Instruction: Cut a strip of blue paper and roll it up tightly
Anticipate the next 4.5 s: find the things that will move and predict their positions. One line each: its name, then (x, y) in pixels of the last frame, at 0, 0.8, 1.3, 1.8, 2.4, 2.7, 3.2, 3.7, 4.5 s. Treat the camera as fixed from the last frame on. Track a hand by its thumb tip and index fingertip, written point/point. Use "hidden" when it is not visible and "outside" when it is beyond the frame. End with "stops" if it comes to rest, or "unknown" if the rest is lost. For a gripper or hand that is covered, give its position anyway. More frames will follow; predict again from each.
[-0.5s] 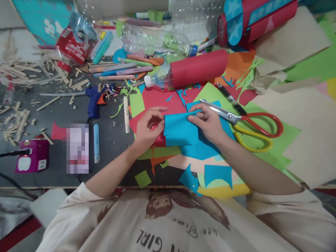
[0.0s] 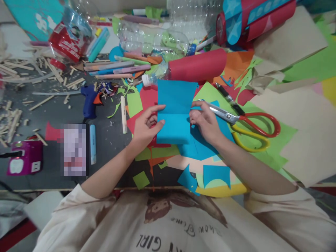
scissors with red and yellow handles: (236, 120) (236, 120) (236, 120) (236, 120) (250, 126) (245, 134) (223, 137) (219, 136) (218, 136)
blue paper piece: (175, 113) (172, 119) (170, 118) (169, 121) (165, 122) (167, 123) (170, 129) stops
left hand: (165, 121)/(165, 109) (168, 125)/(171, 118) (166, 125)/(170, 116) (161, 128)/(168, 118) (161, 130)/(164, 118) (160, 131)/(165, 119) (164, 135)/(169, 122) stops
right hand: (193, 113)/(189, 110) (181, 125)/(175, 115) (213, 118)/(208, 116) (248, 135)/(243, 118) (246, 134)/(245, 122) (233, 150)/(237, 131) (216, 152)/(217, 132) (212, 150)/(213, 132) (213, 152)/(211, 133)

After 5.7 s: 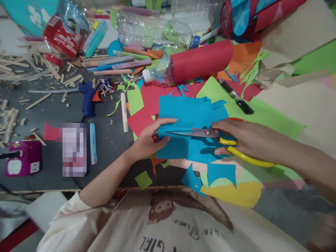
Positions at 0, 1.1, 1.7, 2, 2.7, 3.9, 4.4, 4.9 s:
scissors with red and yellow handles: (216, 134) (217, 134) (216, 133) (213, 133) (213, 134) (236, 115) stops
blue paper piece: (176, 129) (177, 128) (179, 128) (180, 129) (177, 140) (174, 117) (173, 139) (177, 131)
left hand: (170, 137)/(175, 121) (169, 134)/(173, 120) (168, 134)/(173, 116) (169, 135)/(175, 118) (169, 134)/(175, 116) (164, 121)/(163, 104) (174, 127)/(174, 115) (168, 123)/(169, 120)
right hand: (211, 150)/(207, 130) (216, 149)/(209, 130) (210, 148)/(208, 131) (206, 149)/(205, 132) (206, 147)/(205, 132) (233, 120)/(228, 109) (179, 130)/(180, 128) (186, 121)/(189, 120)

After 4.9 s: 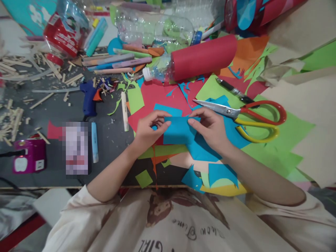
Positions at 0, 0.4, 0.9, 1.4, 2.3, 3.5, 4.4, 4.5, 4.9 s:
left hand: (169, 122)/(170, 119) (168, 121)/(173, 119) (168, 125)/(177, 125) (171, 129)/(180, 129) (178, 132)/(179, 128) (171, 123)/(174, 122) (170, 124)/(175, 124) (171, 124)/(174, 122) (177, 130)/(177, 127)
right hand: (186, 120)/(190, 119) (187, 121)/(184, 121) (186, 120)/(183, 123) (181, 129)/(179, 128) (180, 129)/(180, 128) (183, 125)/(181, 123) (186, 124)/(182, 124) (187, 124)/(181, 124) (183, 129)/(178, 128)

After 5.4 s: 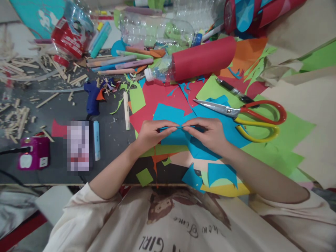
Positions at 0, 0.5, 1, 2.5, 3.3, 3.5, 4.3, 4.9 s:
left hand: (179, 129)/(179, 128) (172, 120)/(172, 118) (175, 124)/(177, 124) (176, 125)/(178, 126) (176, 126)/(180, 124) (175, 126)/(179, 125) (177, 128)/(178, 129) (179, 130)/(178, 130)
right hand: (182, 128)/(180, 131) (188, 118)/(186, 119) (183, 123)/(181, 130) (181, 126)/(179, 131) (181, 127)/(178, 128) (180, 129)/(178, 128) (180, 129)/(179, 133) (180, 130)/(179, 134)

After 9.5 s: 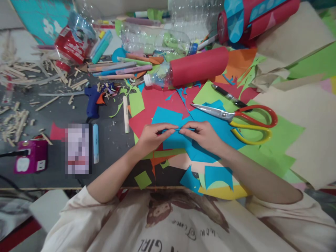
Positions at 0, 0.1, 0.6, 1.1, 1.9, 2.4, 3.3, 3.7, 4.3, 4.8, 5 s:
blue paper piece: (176, 135) (177, 135) (177, 136) (177, 135) (178, 134) (178, 133) (184, 131) (184, 132) (185, 135) (184, 133) (183, 133)
left hand: (174, 130)/(178, 130) (174, 130)/(178, 129) (174, 131)/(178, 132) (174, 130)/(177, 129) (174, 130)/(177, 128) (174, 129)/(177, 129) (178, 135)/(177, 129) (178, 137)/(177, 130) (183, 156)/(184, 115) (183, 153)/(186, 118) (184, 155)/(186, 117)
right hand: (178, 131)/(180, 137) (178, 131)/(180, 136) (178, 131)/(180, 137) (178, 132)/(179, 135) (179, 130)/(180, 133) (180, 129)/(181, 132) (180, 127)/(179, 127) (178, 128)/(184, 134) (179, 131)/(183, 135) (174, 135)/(182, 138) (176, 135)/(180, 140)

